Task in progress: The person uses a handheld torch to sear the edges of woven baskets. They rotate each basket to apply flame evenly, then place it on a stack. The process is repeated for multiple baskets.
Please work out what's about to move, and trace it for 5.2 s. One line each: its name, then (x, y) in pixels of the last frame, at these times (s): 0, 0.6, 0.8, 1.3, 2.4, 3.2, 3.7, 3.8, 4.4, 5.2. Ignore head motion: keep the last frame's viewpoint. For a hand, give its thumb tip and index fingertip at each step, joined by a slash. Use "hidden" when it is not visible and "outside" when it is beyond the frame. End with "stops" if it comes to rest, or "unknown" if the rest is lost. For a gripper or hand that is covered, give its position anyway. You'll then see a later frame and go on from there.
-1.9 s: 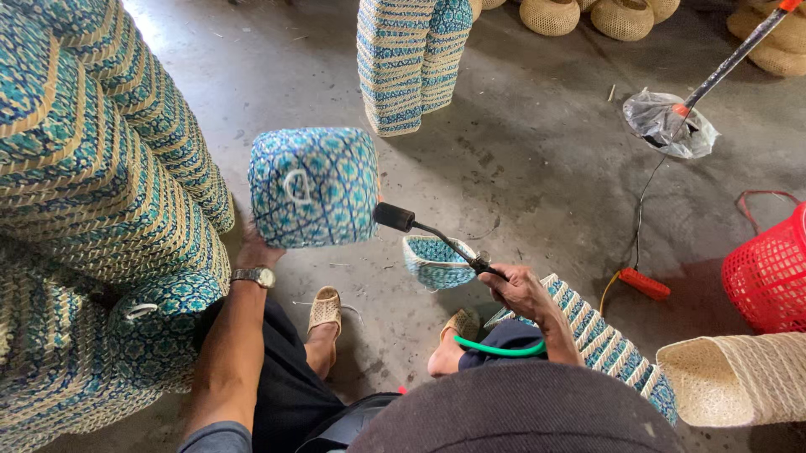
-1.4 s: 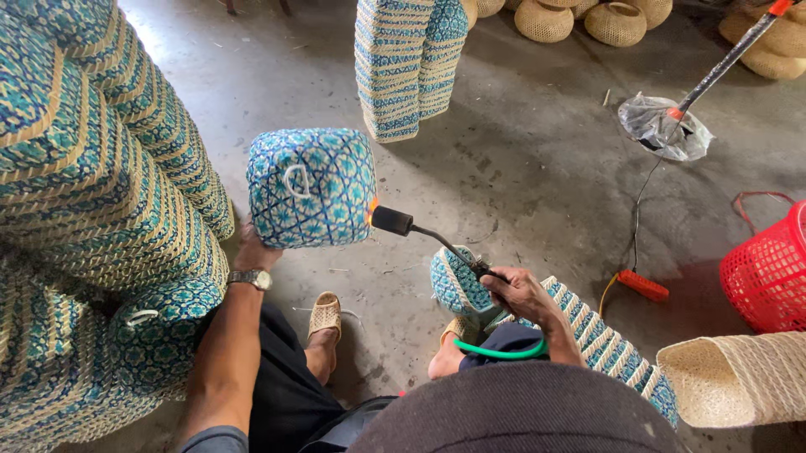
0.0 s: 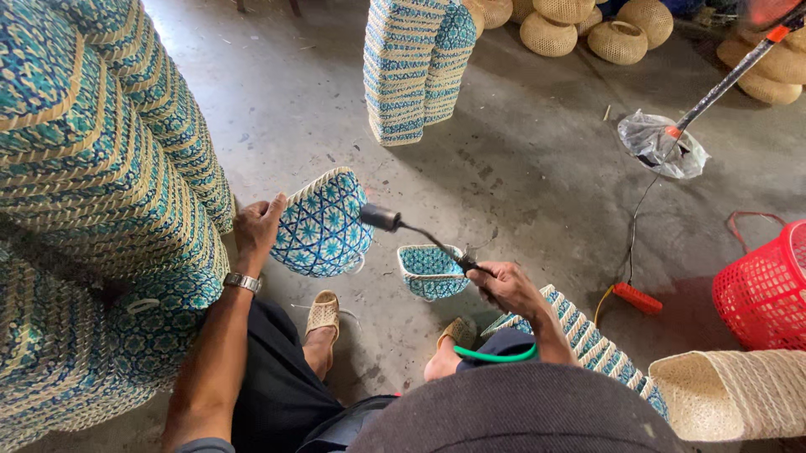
gas torch with green hose: (432, 239) (434, 234) (421, 237) (406, 250) (409, 235) (453, 238) (437, 239) (425, 243) (441, 228) (452, 197)
blue patterned woven basket: (320, 225) (332, 223) (345, 229) (338, 230) (323, 208) (318, 195) (312, 197) (318, 194) (302, 163) (351, 206)
left hand: (280, 195)/(274, 222) (290, 229)/(297, 231) (314, 240)/(323, 238) (318, 243)/(325, 235) (286, 241)/(291, 235) (254, 221)/(262, 209) (260, 198)/(270, 193) (273, 202)/(278, 192) (306, 229)/(318, 214) (328, 270)/(343, 257)
right hand: (472, 271)/(477, 288) (468, 268)/(472, 284) (454, 266)/(459, 274) (447, 280)/(452, 284) (448, 272)/(454, 277) (493, 276)/(495, 293) (478, 277)/(482, 293) (470, 280)/(474, 294) (477, 263)/(480, 271) (480, 231)/(486, 237)

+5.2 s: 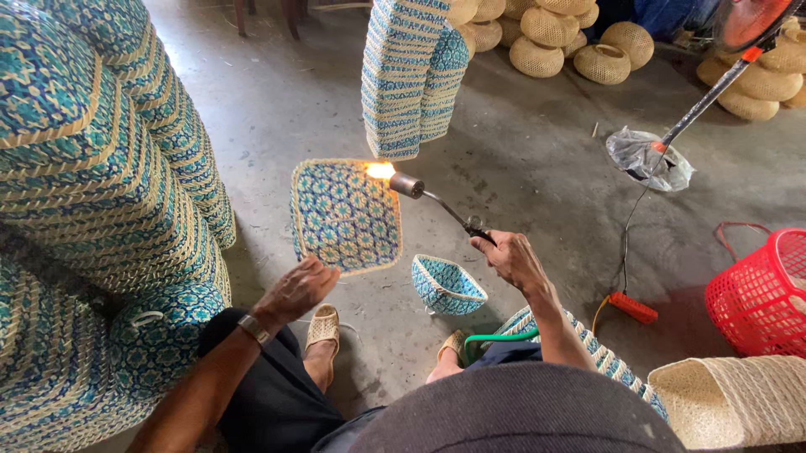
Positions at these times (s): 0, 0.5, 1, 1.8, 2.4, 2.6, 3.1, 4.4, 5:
gas torch with green hose: (445, 206) (442, 219) (468, 212) (449, 214) (373, 284) (370, 275) (365, 265) (359, 279) (360, 296)
blue patterned woven basket: (346, 216) (367, 225) (380, 235) (402, 304) (366, 273) (356, 267) (342, 268) (314, 244) (298, 240)
left hand: (324, 280)/(338, 267) (352, 289)/(362, 275) (383, 311)/(392, 290) (346, 296)/(339, 276) (335, 303)/(334, 291) (329, 302)/(324, 288) (324, 300)/(301, 288) (316, 298)/(312, 296) (314, 295)/(307, 299)
right hand: (473, 239)/(479, 244) (458, 252)/(468, 252) (442, 264)/(454, 281) (453, 267)/(460, 268) (411, 309)/(417, 309) (401, 313)/(406, 310) (400, 301)/(406, 298) (389, 309)/(396, 306) (399, 317)/(406, 317)

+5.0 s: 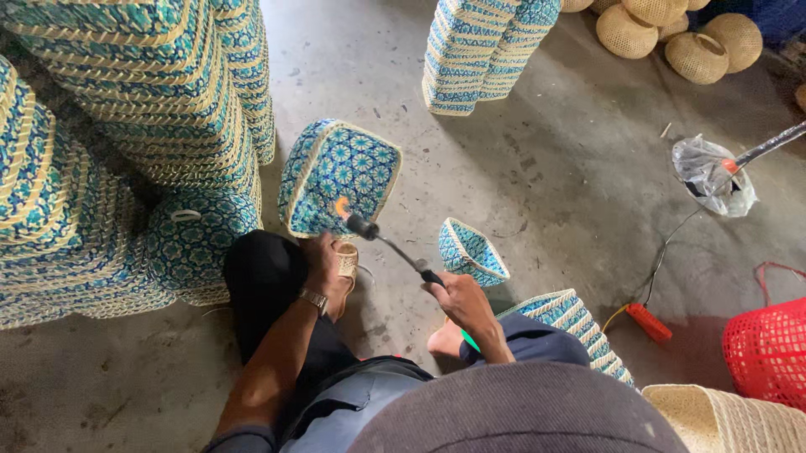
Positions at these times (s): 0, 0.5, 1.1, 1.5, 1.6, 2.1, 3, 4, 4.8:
gas torch with green hose: (395, 249) (422, 241) (453, 220) (466, 218) (455, 237) (476, 222) (479, 236) (456, 244) (491, 194)
blue patterned woven basket: (340, 179) (327, 178) (348, 185) (352, 175) (355, 171) (361, 166) (376, 192) (394, 205) (424, 216)
left hand: (342, 237)/(335, 238) (326, 229)/(326, 225) (334, 234)/(329, 220) (331, 219)/(326, 202) (331, 212)/(327, 198) (328, 193)/(327, 187) (339, 183)/(335, 192) (357, 208)/(361, 218) (427, 279)/(417, 237)
right hand: (430, 280)/(436, 281) (449, 280)/(455, 281) (479, 256)/(484, 254) (489, 266)/(493, 266) (485, 275)/(489, 276) (502, 269)/(503, 283) (506, 268)/(509, 277) (480, 276)/(489, 278) (471, 247)/(483, 251)

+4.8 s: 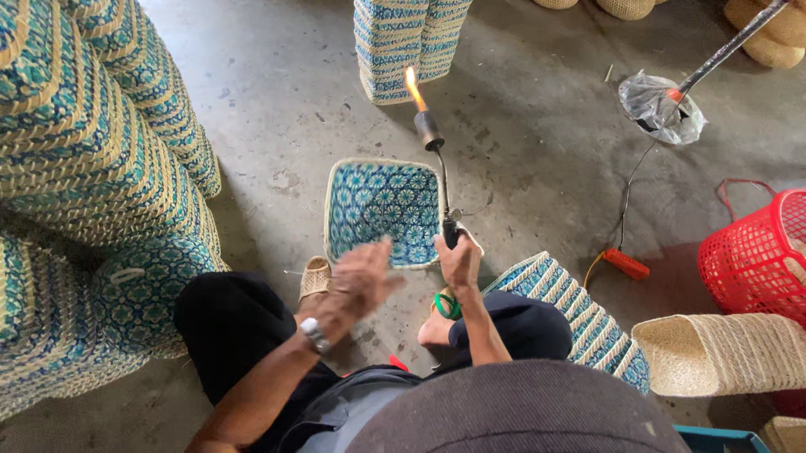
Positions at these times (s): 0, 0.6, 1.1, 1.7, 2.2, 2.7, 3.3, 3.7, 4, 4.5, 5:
gas torch with green hose: (443, 179) (418, 225) (400, 213) (421, 205) (395, 228) (453, 178) (437, 190) (436, 199) stops
blue patterned woven basket: (384, 214) (351, 196) (354, 209) (313, 196) (292, 181) (151, 206) (124, 294) (133, 293) (133, 293) (136, 280) (135, 288)
left hand: (395, 279)/(377, 239) (355, 260)/(355, 258) (350, 267)/(351, 268) (272, 197)/(278, 191) (235, 193)/(256, 178) (98, 274)/(117, 240) (76, 357)/(99, 336) (87, 305)/(34, 339) (136, 245)/(62, 248) (94, 245)/(98, 248) (161, 259)/(71, 251)
right hand: (435, 236)/(448, 237) (448, 258)/(457, 255) (426, 248)/(434, 245) (473, 248)/(470, 258) (451, 261)/(444, 256) (479, 228)/(477, 240) (469, 237)/(467, 237) (467, 241)/(466, 237) (466, 242)/(466, 237) (464, 243)/(462, 243) (462, 240)/(458, 240)

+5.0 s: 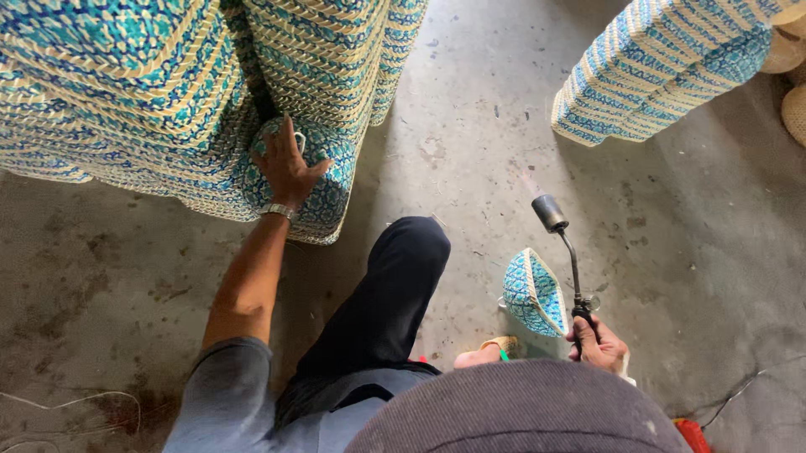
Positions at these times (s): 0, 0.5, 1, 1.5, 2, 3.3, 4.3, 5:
gas torch with green hose: (574, 264) (604, 261) (690, 275) (681, 269) (664, 264) (579, 247) (583, 265) (574, 239)
blue patterned woven basket: (534, 293) (534, 293) (534, 293) (529, 281) (513, 213) (489, 153) (490, 180) (501, 196)
left hand: (334, 160)/(287, 115) (325, 160)/(285, 115) (504, 224)/(509, 200) (527, 278)/(501, 280) (493, 246)/(490, 241) (449, 184)/(443, 162) (447, 194)/(444, 183) (455, 205)/(455, 190)
right hand: (579, 320)/(573, 317) (604, 314)/(593, 321) (646, 312)/(641, 320) (644, 305)/(638, 314) (631, 301)/(621, 314) (572, 301)/(576, 300) (581, 307)/(578, 319) (555, 284)/(561, 288)

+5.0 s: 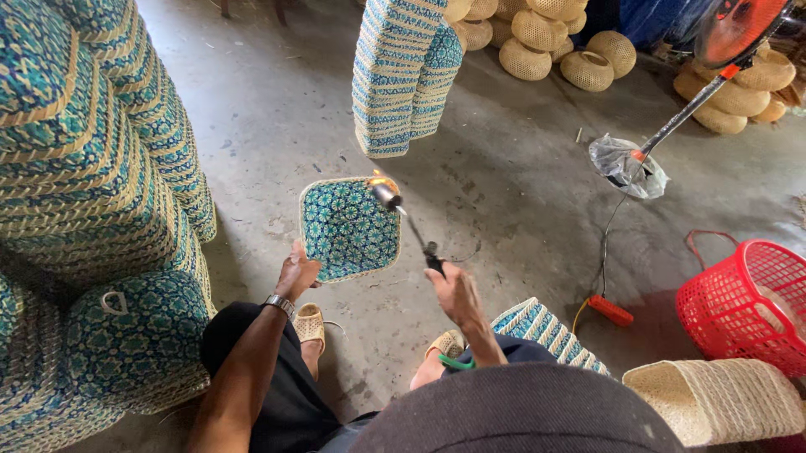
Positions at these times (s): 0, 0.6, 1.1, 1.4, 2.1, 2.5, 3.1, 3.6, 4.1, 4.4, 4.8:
gas torch with green hose: (414, 229) (395, 240) (400, 247) (369, 265) (364, 255) (404, 229) (447, 213) (439, 213) (391, 263) (384, 262) (382, 258)
blue patterned woven basket: (350, 228) (351, 226) (331, 204) (350, 209) (354, 225) (346, 224) (372, 240) (392, 287) (361, 257) (343, 236) (325, 223)
left hand: (317, 260)/(310, 248) (321, 260)/(312, 246) (308, 253)/(278, 230) (314, 253)/(283, 221) (326, 264)/(320, 252) (325, 265)/(326, 252) (379, 307)/(379, 299) (337, 289)/(336, 276) (323, 288)/(322, 273) (316, 282)/(314, 270) (307, 275)/(300, 263)
right hand: (425, 270)/(432, 270) (412, 280)/(420, 276) (412, 289)/(420, 284) (396, 299)/(401, 299) (393, 284)/(395, 278) (412, 274)/(417, 269) (416, 261)/(428, 270) (439, 266)/(447, 267) (417, 296)/(424, 297) (400, 295)/(412, 295) (403, 298)/(412, 298)

